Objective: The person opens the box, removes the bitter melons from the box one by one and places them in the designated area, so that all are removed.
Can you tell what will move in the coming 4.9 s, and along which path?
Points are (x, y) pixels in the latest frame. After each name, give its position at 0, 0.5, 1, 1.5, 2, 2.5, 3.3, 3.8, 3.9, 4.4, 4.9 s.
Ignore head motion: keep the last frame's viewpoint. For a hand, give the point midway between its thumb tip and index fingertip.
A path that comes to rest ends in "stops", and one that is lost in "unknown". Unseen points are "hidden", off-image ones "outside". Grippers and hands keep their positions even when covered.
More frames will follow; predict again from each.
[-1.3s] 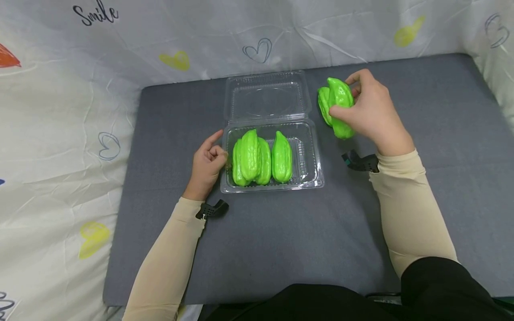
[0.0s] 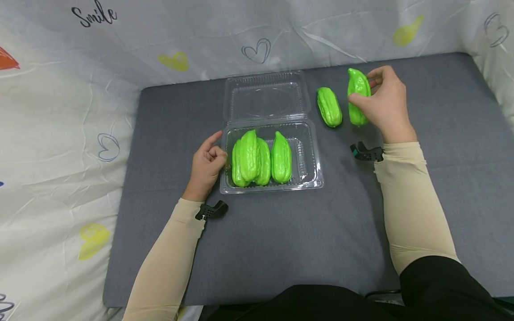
green bitter melon: (359, 97) (359, 96) (355, 98) (350, 103) (348, 103) (347, 104) (346, 105) (347, 106) (347, 106) (343, 101) (343, 101)
right hand: (360, 82) (358, 82) (357, 85) (352, 87) (350, 90) (349, 89) (350, 86) (351, 84) stops

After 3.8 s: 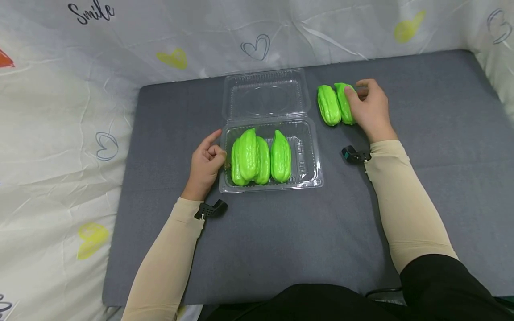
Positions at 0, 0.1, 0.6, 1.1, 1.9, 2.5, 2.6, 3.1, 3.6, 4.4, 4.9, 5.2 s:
right hand: (352, 82) (352, 82) (354, 79) (352, 79) (341, 84) (328, 90) (327, 91) (322, 94) (319, 97) (309, 103) (298, 113) (293, 118)

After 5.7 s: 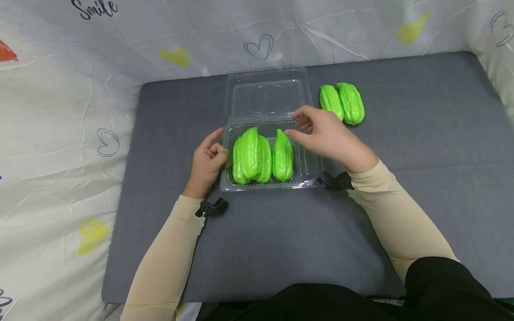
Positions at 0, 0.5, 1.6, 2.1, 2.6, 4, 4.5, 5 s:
green bitter melon: (283, 156) (283, 156) (282, 157) (283, 157) (285, 158) (287, 153) (288, 147) (289, 144)
right hand: (288, 126) (282, 134) (281, 144) (278, 147) (277, 148) (277, 143) (277, 136) (278, 131)

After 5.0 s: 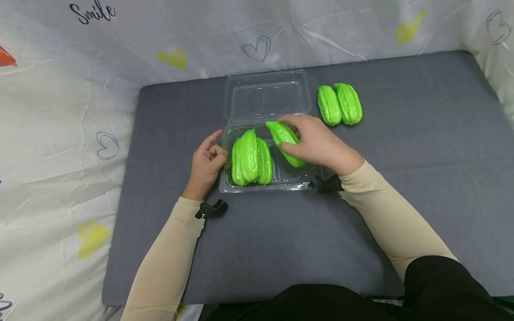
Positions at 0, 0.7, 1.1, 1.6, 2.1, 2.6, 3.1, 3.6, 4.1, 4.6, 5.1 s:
green bitter melon: (287, 144) (290, 139) (294, 135) (301, 129) (310, 122) (325, 113) (336, 107) (351, 99) (361, 95) (367, 93) (373, 93)
right hand: (276, 132) (282, 128) (286, 124) (296, 117) (307, 110) (322, 100) (333, 94) (349, 86) (359, 82) (365, 80) (371, 79)

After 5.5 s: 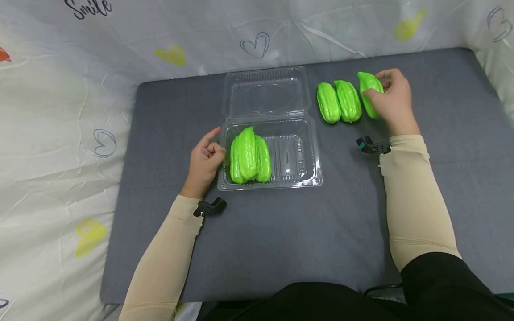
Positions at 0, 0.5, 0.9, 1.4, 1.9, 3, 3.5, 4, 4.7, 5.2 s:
right hand: (370, 81) (369, 85) (369, 83) (370, 81) (371, 80) (370, 74) (365, 73) (355, 75) (334, 83) (317, 92)

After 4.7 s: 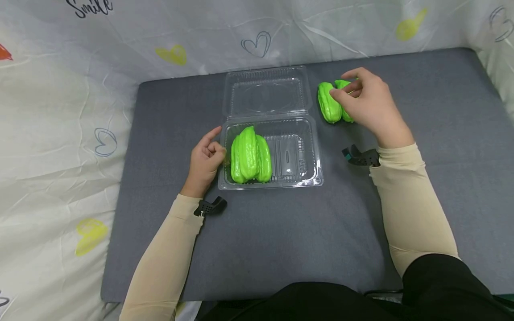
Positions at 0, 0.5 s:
right hand: (335, 82) (318, 92)

